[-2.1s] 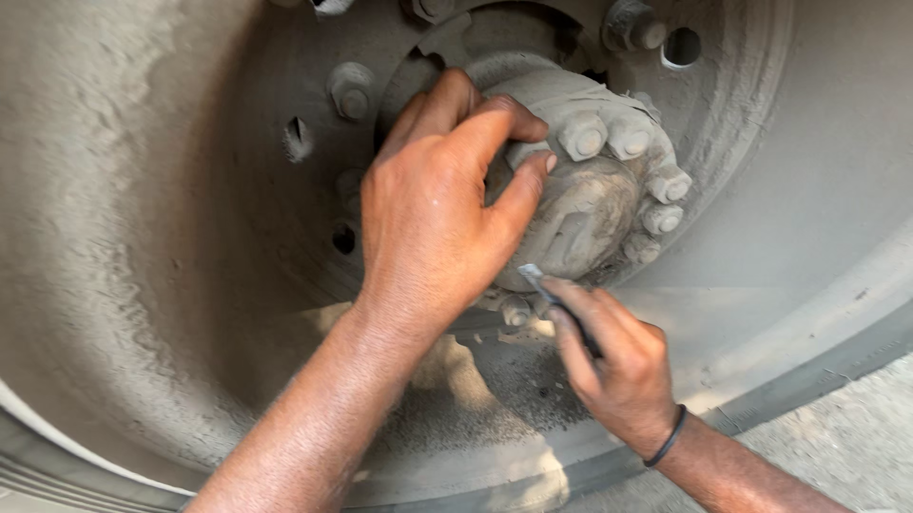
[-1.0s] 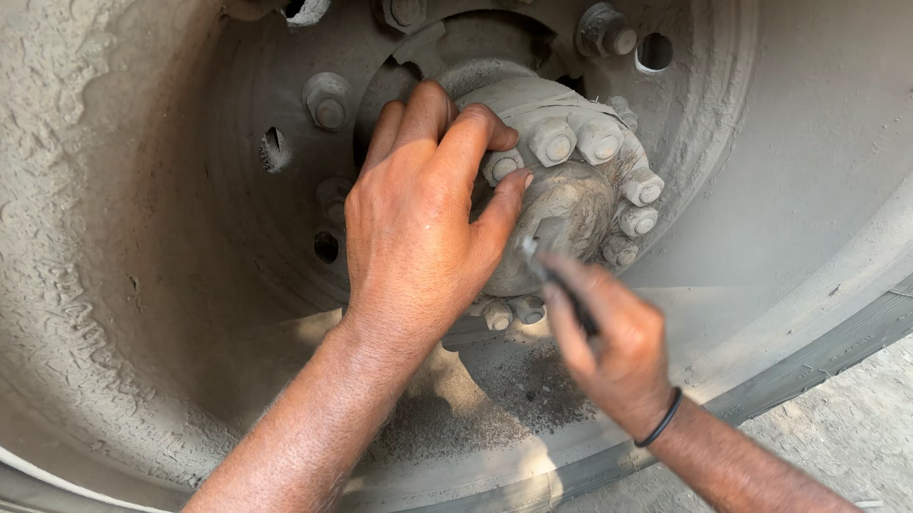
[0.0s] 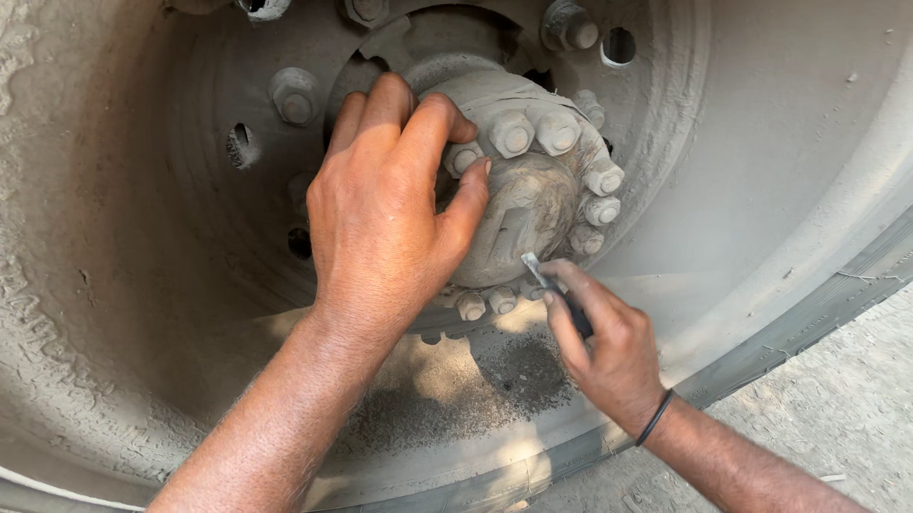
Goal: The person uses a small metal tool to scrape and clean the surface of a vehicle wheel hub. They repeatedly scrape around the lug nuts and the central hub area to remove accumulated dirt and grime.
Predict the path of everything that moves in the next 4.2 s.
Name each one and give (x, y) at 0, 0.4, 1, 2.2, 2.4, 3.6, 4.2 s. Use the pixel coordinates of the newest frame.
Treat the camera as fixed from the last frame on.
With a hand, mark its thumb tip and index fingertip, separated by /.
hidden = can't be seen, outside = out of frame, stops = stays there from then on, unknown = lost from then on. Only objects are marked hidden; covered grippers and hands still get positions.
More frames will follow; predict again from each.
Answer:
thin dark metal scraper blade: (562, 296) (552, 306) (550, 295) (546, 290) (556, 284) (534, 278) (542, 284)
right hand: (554, 282)/(546, 256) (545, 298)/(540, 271) (542, 304)/(533, 280) (540, 294)/(531, 269) (543, 297)/(533, 270) (518, 282)/(522, 254) (534, 291)/(533, 262)

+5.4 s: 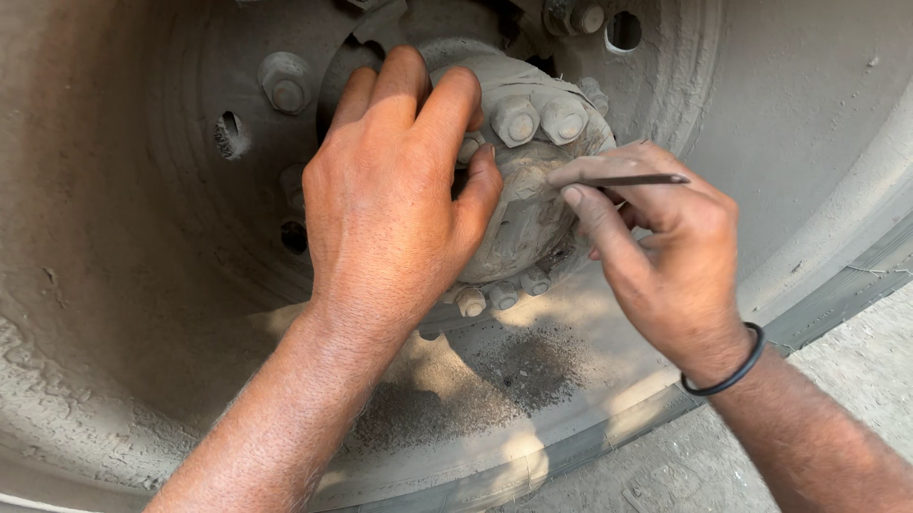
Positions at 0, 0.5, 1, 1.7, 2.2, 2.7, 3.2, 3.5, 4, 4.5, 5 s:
thin dark metal scraper blade: (616, 181) (568, 193) (606, 162) (574, 192) (552, 202) (539, 220) (582, 169) (609, 145) (538, 202) (584, 175) (548, 202)
left hand: (484, 155)/(464, 111) (481, 154)/(459, 116) (483, 154)/(461, 112) (483, 155)/(460, 118) (486, 153)/(465, 119) (486, 156)/(466, 127) (486, 154)/(464, 126) (486, 156)/(464, 125) (487, 158)/(467, 126) (484, 159)/(463, 134) (488, 155)/(465, 127)
right hand: (571, 196)/(558, 188) (548, 203)/(544, 196) (565, 176)/(563, 165) (544, 208)/(533, 201) (530, 222)/(536, 241) (528, 237)/(522, 242) (535, 202)/(530, 187) (546, 181)/(546, 163) (524, 222)/(515, 205) (537, 197)/(529, 188) (517, 228)/(513, 228)

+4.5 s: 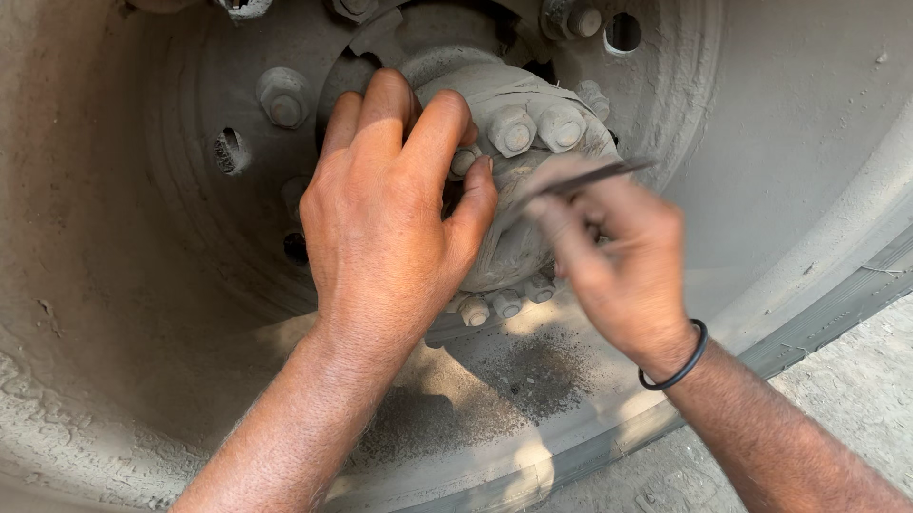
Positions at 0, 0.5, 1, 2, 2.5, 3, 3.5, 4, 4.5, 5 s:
thin dark metal scraper blade: (579, 181) (544, 209) (507, 275) (531, 269) (511, 272) (526, 282) (517, 283) (518, 298) (510, 276) (545, 200)
left hand: (475, 169)/(453, 145) (479, 165)/(454, 138) (479, 168)/(456, 137) (480, 168)/(453, 145) (483, 164)/(449, 140) (484, 167)/(451, 137) (484, 165)/(456, 116) (485, 158)/(454, 100) (469, 156)/(448, 137) (467, 152)/(454, 138)
right hand: (532, 205)/(524, 195) (513, 236)/(509, 236) (486, 274)/(484, 269) (513, 282)/(514, 287) (487, 279)/(490, 261) (502, 300)/(506, 284) (485, 283)/(469, 277) (482, 299)/(473, 295) (475, 277)/(465, 274) (488, 218)/(483, 215)

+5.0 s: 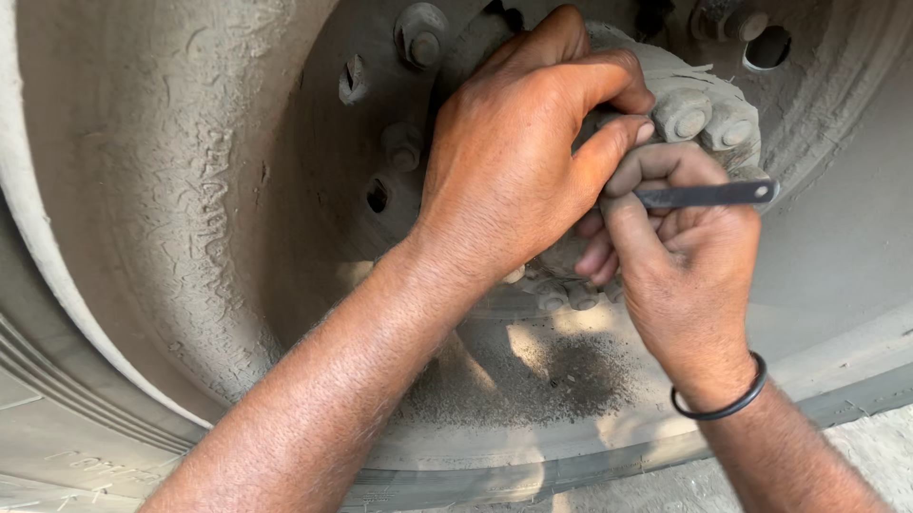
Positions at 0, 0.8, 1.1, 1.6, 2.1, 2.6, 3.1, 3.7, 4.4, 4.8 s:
thin dark metal scraper blade: (688, 197) (688, 266) (592, 305) (582, 329) (570, 350) (582, 313) (583, 296) (602, 333) (585, 313) (593, 301)
left hand: (640, 131)/(628, 115) (636, 141)/(625, 104) (630, 142)/(621, 90) (622, 155)/(611, 126) (644, 168)/(595, 141) (619, 155)/(584, 125) (624, 161)/(602, 126) (623, 174)/(615, 132) stops
right hand: (618, 204)/(615, 200) (650, 265)/(647, 253) (565, 288)/(572, 275) (568, 319)/(558, 306) (588, 359)/(574, 319) (584, 335)/(586, 308) (582, 313)/(591, 291) (604, 306)/(606, 287) (587, 319)/(593, 302) (587, 321)/(601, 304)

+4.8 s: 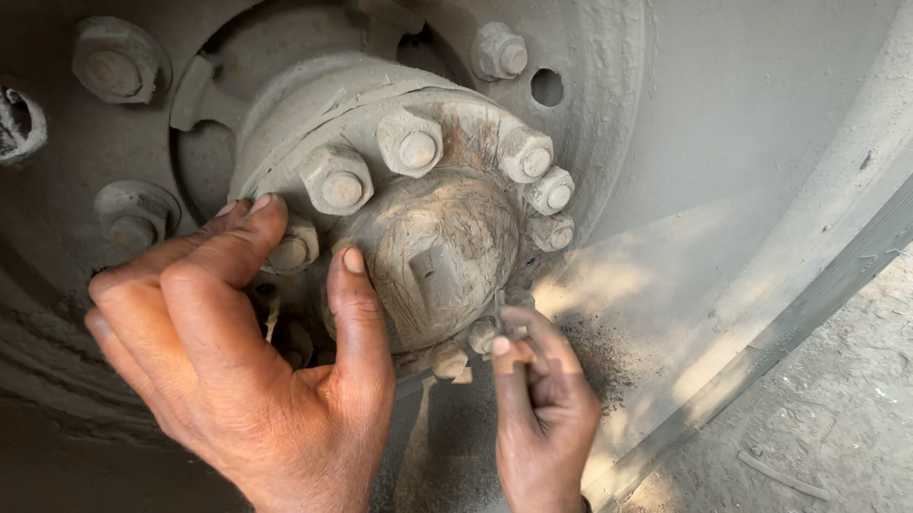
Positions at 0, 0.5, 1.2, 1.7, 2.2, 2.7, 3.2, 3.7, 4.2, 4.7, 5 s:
thin dark metal scraper blade: (501, 328) (506, 323) (509, 315) (507, 301) (515, 311) (519, 242) (519, 303) (525, 299) (506, 310) (523, 264) (512, 285)
left hand: (339, 270)/(278, 250) (340, 270)/(276, 244) (334, 266)/(276, 254) (336, 258)/(275, 248) (326, 253)/(267, 242) (324, 254)/(261, 246) (322, 259)/(263, 252) (317, 257)/(265, 243) stops
right hand: (505, 357)/(512, 324) (508, 353)/(515, 320) (509, 344)/(514, 308) (513, 338)/(517, 303) (521, 318)/(524, 283) (521, 279)/(525, 243) (522, 314)/(525, 276) (517, 328)/(523, 290) (509, 333)/(510, 302) (524, 301)/(526, 268) (516, 322)/(518, 287)

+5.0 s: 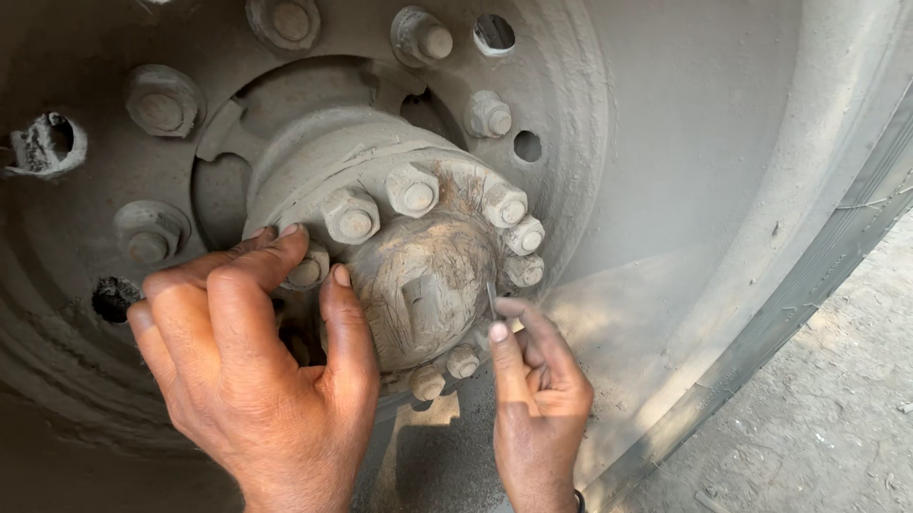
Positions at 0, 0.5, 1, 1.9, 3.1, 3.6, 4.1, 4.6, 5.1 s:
thin dark metal scraper blade: (494, 313) (500, 316) (507, 293) (498, 275) (469, 243) (482, 220) (445, 234) (472, 234) (483, 230)
left hand: (338, 281)/(298, 263) (335, 276)/(299, 263) (332, 279)/(294, 263) (334, 278)/(291, 247) (304, 267)/(294, 246) (304, 269)/(289, 251) (303, 265)/(288, 248) (299, 264)/(284, 243) (301, 272)/(283, 249)
right hand: (495, 347)/(499, 316) (503, 331)/(508, 302) (508, 304)/(509, 274) (483, 286)/(478, 251) (466, 242)/(457, 208) (498, 240)/(480, 207) (453, 246)/(413, 224) (463, 240)/(427, 227) (493, 246)/(464, 227)

